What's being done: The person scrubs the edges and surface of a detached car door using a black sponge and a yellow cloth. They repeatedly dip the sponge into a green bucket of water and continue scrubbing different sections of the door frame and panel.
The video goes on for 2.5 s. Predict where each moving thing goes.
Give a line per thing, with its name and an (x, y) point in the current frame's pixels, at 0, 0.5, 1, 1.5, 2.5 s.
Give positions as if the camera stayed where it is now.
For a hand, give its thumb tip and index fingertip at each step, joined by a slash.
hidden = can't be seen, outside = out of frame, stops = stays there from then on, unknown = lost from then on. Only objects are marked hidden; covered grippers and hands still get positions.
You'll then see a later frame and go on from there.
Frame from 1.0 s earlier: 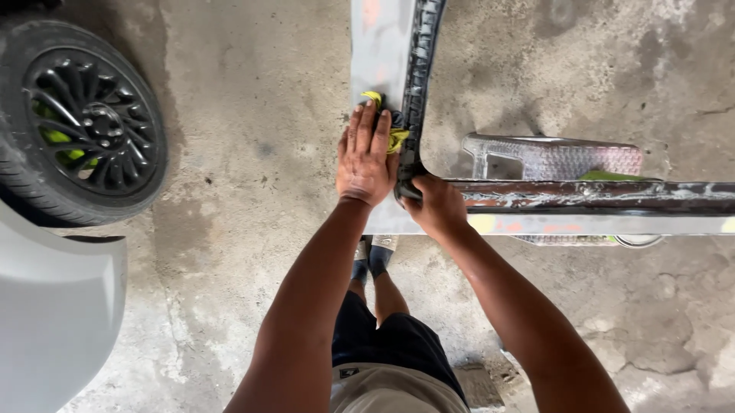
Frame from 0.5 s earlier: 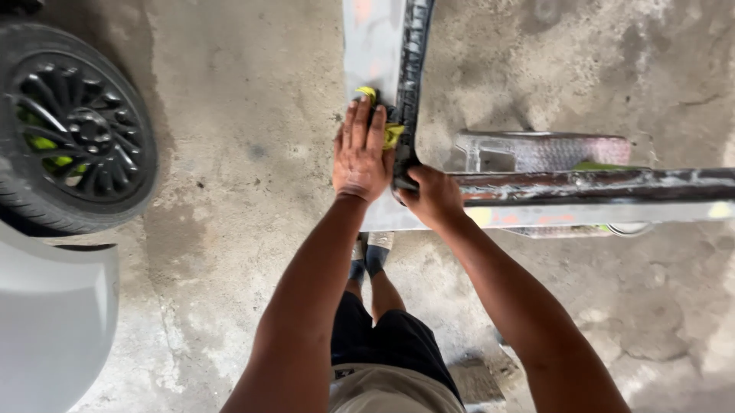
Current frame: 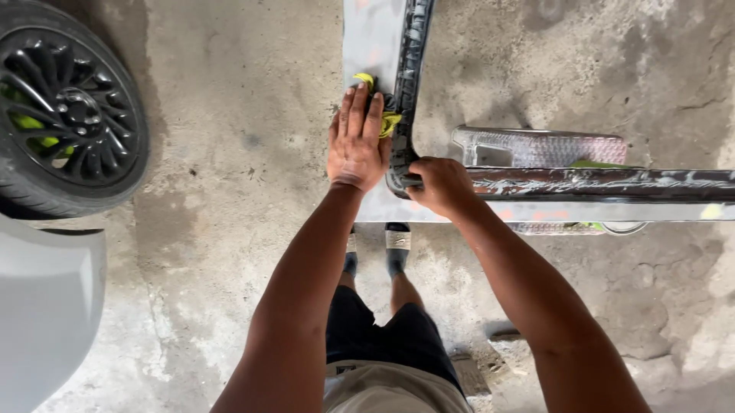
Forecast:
black sponge: (407, 180) (418, 180) (416, 182) (419, 186) (420, 189)
left hand: (383, 136)/(374, 94) (380, 168)/(367, 130) (383, 167)/(368, 130) (385, 169)/(371, 133) (385, 171)/(373, 134)

